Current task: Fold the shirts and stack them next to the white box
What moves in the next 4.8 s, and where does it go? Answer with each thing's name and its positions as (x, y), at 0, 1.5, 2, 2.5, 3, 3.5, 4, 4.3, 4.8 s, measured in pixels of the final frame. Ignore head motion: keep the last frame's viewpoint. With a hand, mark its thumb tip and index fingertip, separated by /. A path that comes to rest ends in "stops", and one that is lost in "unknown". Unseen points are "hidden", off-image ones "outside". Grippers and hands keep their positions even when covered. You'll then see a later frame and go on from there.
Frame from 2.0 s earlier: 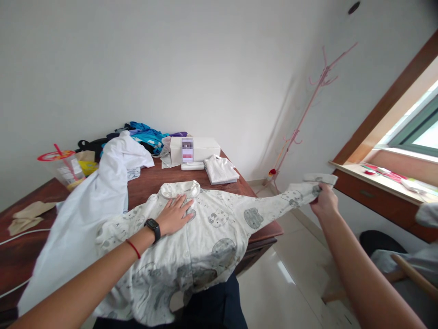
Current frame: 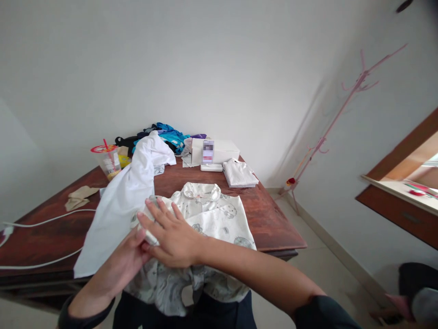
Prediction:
white Hello Kitty print shirt: (195, 242) (198, 243) (201, 244) (201, 245) (201, 243) (201, 237) stops
left hand: (155, 226)/(159, 211) (156, 234)/(163, 218) (161, 223)/(164, 212) (183, 203)/(178, 192) (184, 194)/(177, 198) (182, 186)/(179, 185) (187, 231)/(192, 214) (180, 219)/(180, 209) (179, 203)/(173, 209)

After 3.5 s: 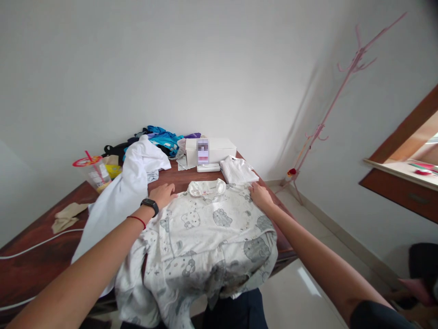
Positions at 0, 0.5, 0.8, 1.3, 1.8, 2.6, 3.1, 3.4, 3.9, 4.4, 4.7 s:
left hand: (178, 192)/(174, 191) (185, 242)/(190, 222) (177, 229)/(177, 217) (174, 212)/(169, 218) (176, 224)/(171, 207) (165, 239)/(168, 235) (182, 231)/(184, 210) (207, 235)/(208, 217) (205, 237)/(202, 216) stops
right hand: (251, 188)/(251, 189) (232, 212)/(231, 200) (236, 207)/(233, 200) (239, 203)/(239, 193) (242, 200)/(241, 190) (236, 213)/(236, 201) (235, 208)/(235, 198) (233, 208)/(232, 197) (217, 208)/(213, 201) (224, 194)/(223, 200) (224, 195)/(222, 199)

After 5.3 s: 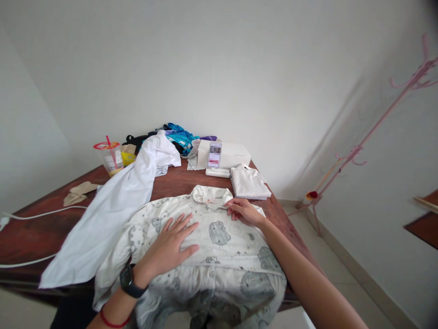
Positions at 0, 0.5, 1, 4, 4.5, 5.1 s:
white Hello Kitty print shirt: (202, 253) (205, 260) (206, 262) (206, 253) (208, 255) (208, 259)
left hand: (196, 247)/(199, 224) (194, 242)/(197, 226) (185, 234)/(190, 226) (35, 230)/(46, 202) (155, 220)/(167, 223) (186, 215)/(184, 209)

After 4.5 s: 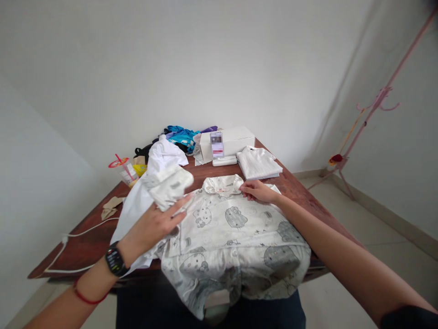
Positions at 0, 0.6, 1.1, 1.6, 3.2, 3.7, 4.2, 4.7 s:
left hand: (172, 217)/(183, 217) (199, 207)/(196, 202) (204, 205)/(205, 193) (206, 205)/(214, 190) (203, 238)/(198, 227) (204, 246)/(204, 238) (189, 268)/(208, 254) (172, 221)/(168, 207)
right hand: (240, 188)/(242, 193) (240, 187)/(239, 190) (239, 188)/(238, 191) (240, 190)/(239, 195) (259, 178)/(252, 180) (270, 199)/(268, 203) (277, 206)/(276, 200) (281, 209)/(285, 198)

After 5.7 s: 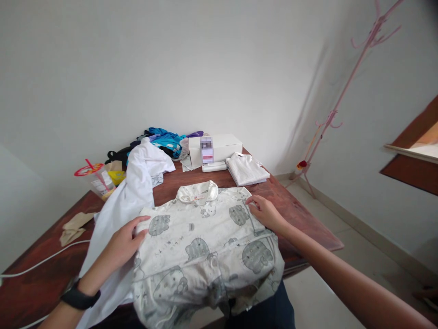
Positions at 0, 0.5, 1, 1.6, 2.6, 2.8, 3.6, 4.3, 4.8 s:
white Hello Kitty print shirt: (207, 249) (208, 250) (206, 248) (200, 235) (198, 245) (199, 247) (201, 245) (207, 248) (212, 246)
left hand: (148, 228)/(148, 219) (180, 194)/(176, 188) (187, 185)/(183, 189) (168, 169)/(168, 170) (225, 215)/(225, 201) (225, 215)/(225, 201) (226, 214)/(226, 200) (226, 208)/(227, 199) (235, 191)/(239, 194)
right hand: (253, 206)/(247, 205) (249, 213)/(251, 201) (251, 214)/(246, 205) (233, 187)/(229, 185) (258, 251)/(259, 252) (257, 257)/(269, 263) (279, 261)/(289, 271) (308, 264)/(294, 252) (292, 269)/(304, 274)

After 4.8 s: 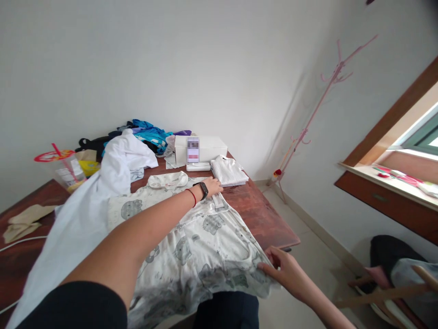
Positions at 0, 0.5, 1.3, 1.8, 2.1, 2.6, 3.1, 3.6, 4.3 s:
white Hello Kitty print shirt: (188, 245) (174, 249) (171, 247) (170, 247) (169, 247) (167, 244) stops
left hand: (216, 191)/(219, 194) (200, 180)/(202, 185) (184, 179)/(180, 177) (181, 173)/(179, 172) (184, 180)/(186, 174) (194, 206)/(195, 194) (185, 196)/(188, 187) (185, 195)/(189, 187) (173, 186)/(181, 179)
right hand: (258, 261)/(267, 265) (251, 311)/(260, 309) outside (190, 324)/outside unknown

